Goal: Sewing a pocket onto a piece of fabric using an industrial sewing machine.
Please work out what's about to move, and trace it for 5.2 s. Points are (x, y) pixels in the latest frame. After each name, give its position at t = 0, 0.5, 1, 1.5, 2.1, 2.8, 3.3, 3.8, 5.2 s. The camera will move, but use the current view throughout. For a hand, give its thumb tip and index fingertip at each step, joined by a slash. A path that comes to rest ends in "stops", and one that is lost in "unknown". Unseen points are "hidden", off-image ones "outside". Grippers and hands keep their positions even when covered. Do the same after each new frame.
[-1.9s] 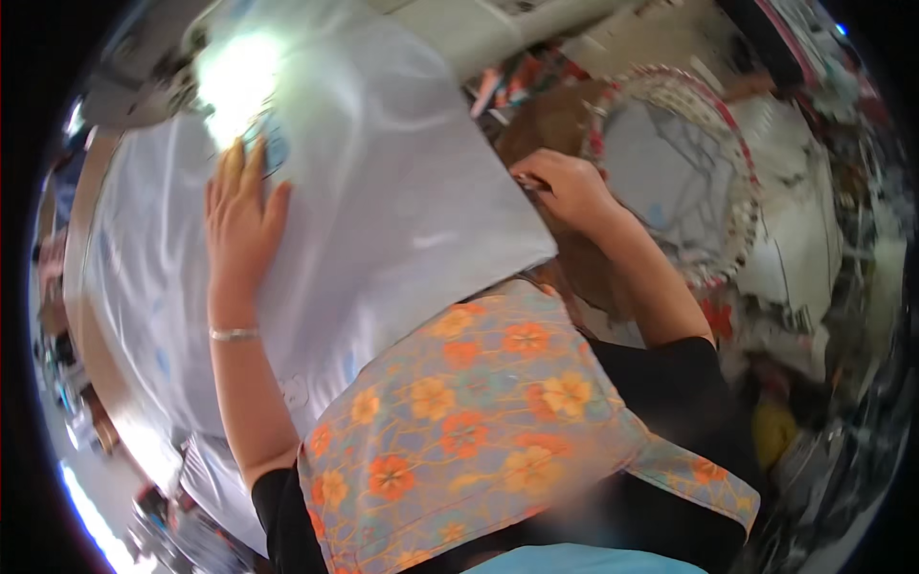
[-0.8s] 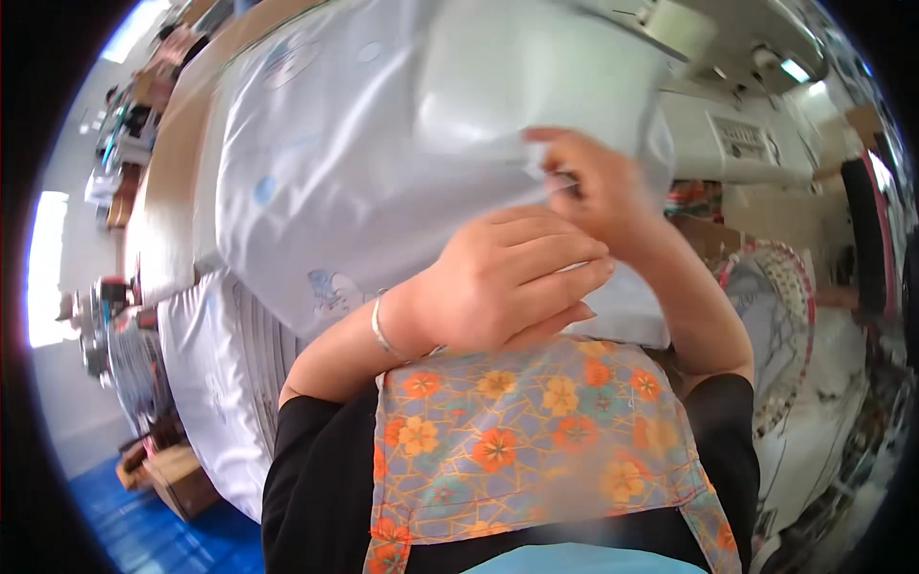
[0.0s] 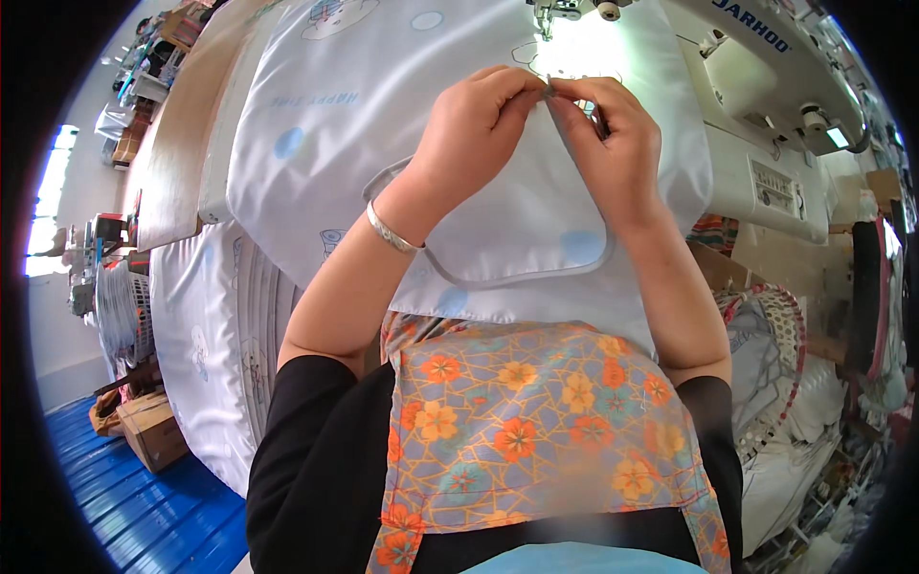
white cartoon-print fabric panel: (474, 179) (474, 179) (474, 179) (474, 179) (474, 179) (457, 176) (457, 172) (473, 175) (475, 190)
gray-trimmed white pocket: (503, 201) (465, 202) (444, 108) (443, 93) (440, 90) (444, 68) (441, 65) (435, 62) (451, 69)
metal thread snips: (599, 122) (584, 119) hidden hidden (563, 131) (567, 123) (564, 134) (557, 138) (690, 266)
left hand: (531, 97)/(537, 92) (511, 121)/(517, 109) (497, 63)/(499, 54) (545, 77)/(542, 55) (539, 83)/(538, 65) (239, 223)/(230, 222) (395, 130)/(387, 105) (522, 94)/(531, 73) (539, 116)/(552, 96)
right hand: (561, 101)/(557, 87) (541, 121)/(537, 119) (549, 49)/(559, 55) (568, 70)/(552, 53) (569, 128)/(552, 111) (569, 112)/(554, 96) (563, 121)/(549, 107) (563, 130)/(544, 112) (663, 255)/(667, 248)

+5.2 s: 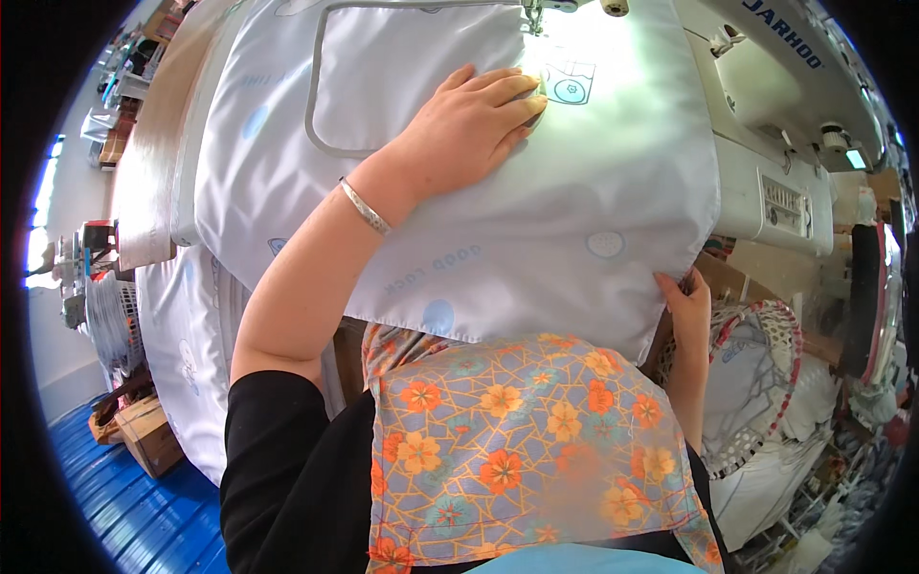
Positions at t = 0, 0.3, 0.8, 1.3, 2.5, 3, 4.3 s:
white cartoon-print fabric panel: (459, 194) (457, 189) (457, 183) (466, 168) (471, 141) (479, 162) (476, 158)
gray-trimmed white pocket: (416, 79) (412, 64) (413, 54) (417, 38) (394, 64) (404, 73) (419, 67)
metal thread snips: (688, 284) (696, 279) (683, 319) hidden hidden (704, 296) (762, 248)
left hand: (524, 127)/(541, 102) (525, 107)/(536, 90) (517, 95)/(537, 77) (509, 79)/(528, 65) (515, 61)/(520, 48) (523, 68)/(520, 53) (524, 84)/(524, 70)
right hand: (659, 271)/(664, 263) (668, 269)/(673, 262) (661, 310)/(663, 305) (646, 312)/(649, 307) (676, 255)/(691, 245) (672, 285)/(670, 267) (739, 239)/(750, 209)

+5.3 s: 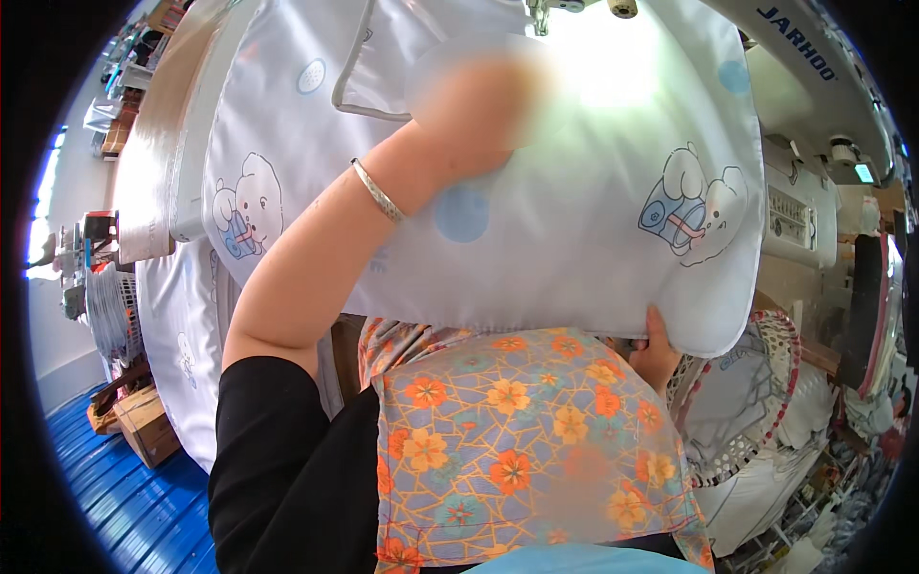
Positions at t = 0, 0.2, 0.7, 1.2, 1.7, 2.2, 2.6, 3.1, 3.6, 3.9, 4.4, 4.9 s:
white cartoon-print fabric panel: (495, 179) (491, 170) (495, 141) (483, 135) (464, 147) (476, 159) (466, 162) (474, 157) (455, 158) (451, 160) (445, 145) (445, 131)
gray-trimmed white pocket: (431, 50) (428, 43) (428, 28) (419, 31) (384, 39) (412, 39) (409, 50) (424, 65) (425, 71) (422, 67) (424, 56) (428, 30)
metal thread snips: (639, 344) (644, 339) hidden hidden hidden (621, 297) (695, 268) (746, 173) (576, 148) (567, 152) (554, 140) (561, 86)
left hand: (525, 101)/(543, 78) (516, 94)/(535, 77) (512, 70)/(531, 62) (510, 59)/(524, 54) (496, 57)/(508, 48) (511, 59)/(523, 47) (516, 61)/(524, 46) (533, 77)/(534, 59) (401, 151)/(419, 116) (303, 158)/(323, 128) (301, 129)/(319, 105) (313, 80)/(329, 65)
right hand: (642, 318)/(642, 308) (654, 309)/(649, 310) (676, 271)/(688, 258) (717, 199)/(741, 177) (710, 184)/(733, 161) (587, 283)/(587, 270) (662, 252)/(659, 230) (723, 166)/(715, 151) (573, 134)/(551, 118) (571, 139)/(551, 124) (565, 133)/(544, 108) (567, 86)/(545, 64)

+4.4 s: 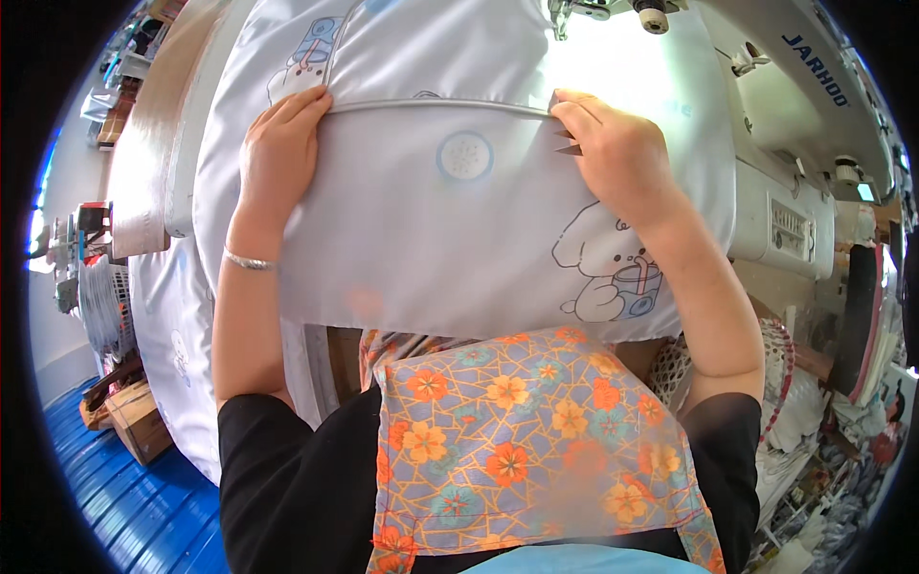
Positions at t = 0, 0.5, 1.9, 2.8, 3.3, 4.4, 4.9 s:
white cartoon-print fabric panel: (459, 143) (458, 128) (406, 103) (438, 76) outside hidden hidden
gray-trimmed white pocket: (442, 50) (445, 23) outside outside outside hidden hidden
white cartoon-print fabric panel: (172, 344) (172, 344) (172, 344) (172, 344) (172, 344) (190, 376) (161, 359)
metal thread snips: (570, 143) (578, 89) (403, 37) (761, 214) hidden hidden hidden
left hand: (308, 120)/(328, 96) (321, 70)/(339, 54) (345, 43)/(344, 42) (452, 255)/(477, 199) (463, 90)/(462, 82) (221, 293)/(211, 291) (122, 228)/(121, 215)
right hand: (580, 137)/(562, 111) (584, 90)/(564, 66) (389, 49)/(402, 31) (742, 209)/(750, 187) (664, 56)/(671, 54) (692, 45)/(685, 42) (703, 64)/(698, 62)

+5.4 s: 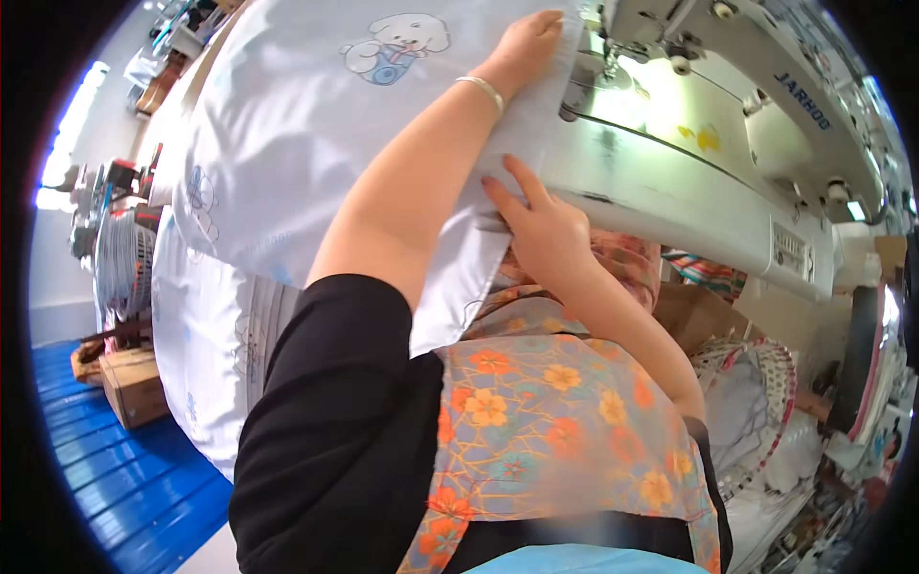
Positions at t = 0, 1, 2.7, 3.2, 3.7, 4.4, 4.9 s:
white cartoon-print fabric panel: (352, 151) (493, 168) (513, 183) (507, 191) stops
gray-trimmed white pocket: hidden hidden (752, 416) (752, 416) (731, 394) (490, 188) (517, 188)
metal thread snips: hidden hidden hidden (672, 348) (645, 313) (575, 232) (646, 171)
left hand: (562, 29)/(563, 16) (461, 70)/(454, 49) (321, 100)/(312, 74) (546, 170)/(567, 126) (538, 170)/(556, 124) (413, 109)/(403, 96) (588, 113)/(589, 109)
right hand: (526, 227)/(494, 190) (707, 230)/(699, 213) (722, 319)/(725, 304) (676, 343)/(676, 346) (695, 400)/(696, 398) (594, 227)/(573, 190) (607, 166)/(603, 144)

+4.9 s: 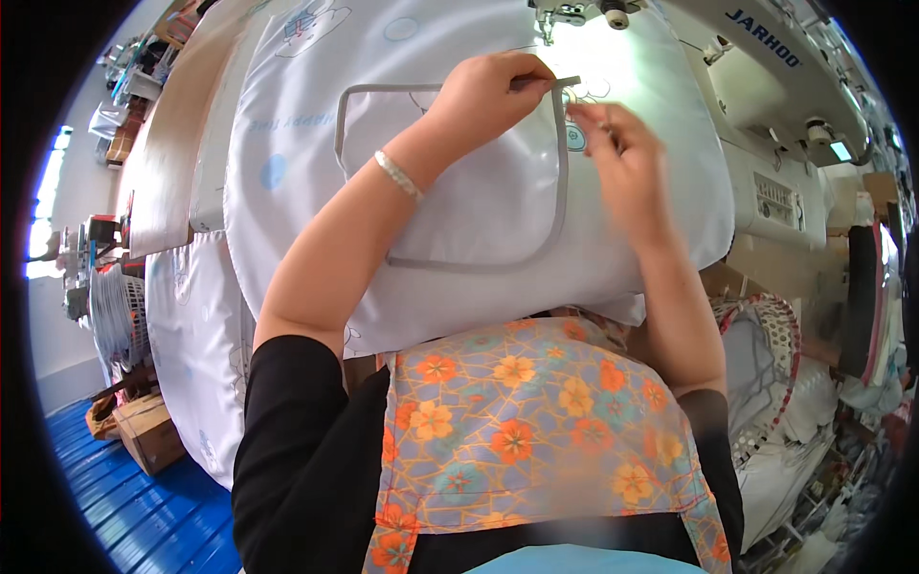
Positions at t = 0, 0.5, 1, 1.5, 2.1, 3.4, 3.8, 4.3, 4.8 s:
white cartoon-print fabric panel: (481, 179) (481, 179) (481, 179) (481, 179) (481, 179) (476, 167) (472, 163) (459, 176) (459, 176)
gray-trimmed white pocket: (467, 179) (495, 217) (458, 143) (452, 97) (464, 75) (457, 69) (453, 66) (428, 70) (446, 75)
metal thread snips: (613, 136) (615, 129) (583, 53) (584, 81) (585, 117) (557, 145) (563, 151) (568, 155) (573, 163)
left hand: (542, 86)/(544, 82) (546, 108)/(548, 102) (462, 66)/(468, 52) (543, 89)/(543, 68) (544, 78)/(545, 65) (365, 141)/(382, 105) (363, 153)/(379, 126) (485, 128)/(484, 91) (477, 107)/(476, 82)
right hand: (571, 138)/(563, 116) (577, 122)/(570, 113) (559, 66)/(563, 68) (570, 73)/(559, 55) (583, 116)/(567, 87) (567, 140)/(551, 116) (573, 143)/(556, 125) (577, 145)/(557, 126) (580, 153)/(560, 131)

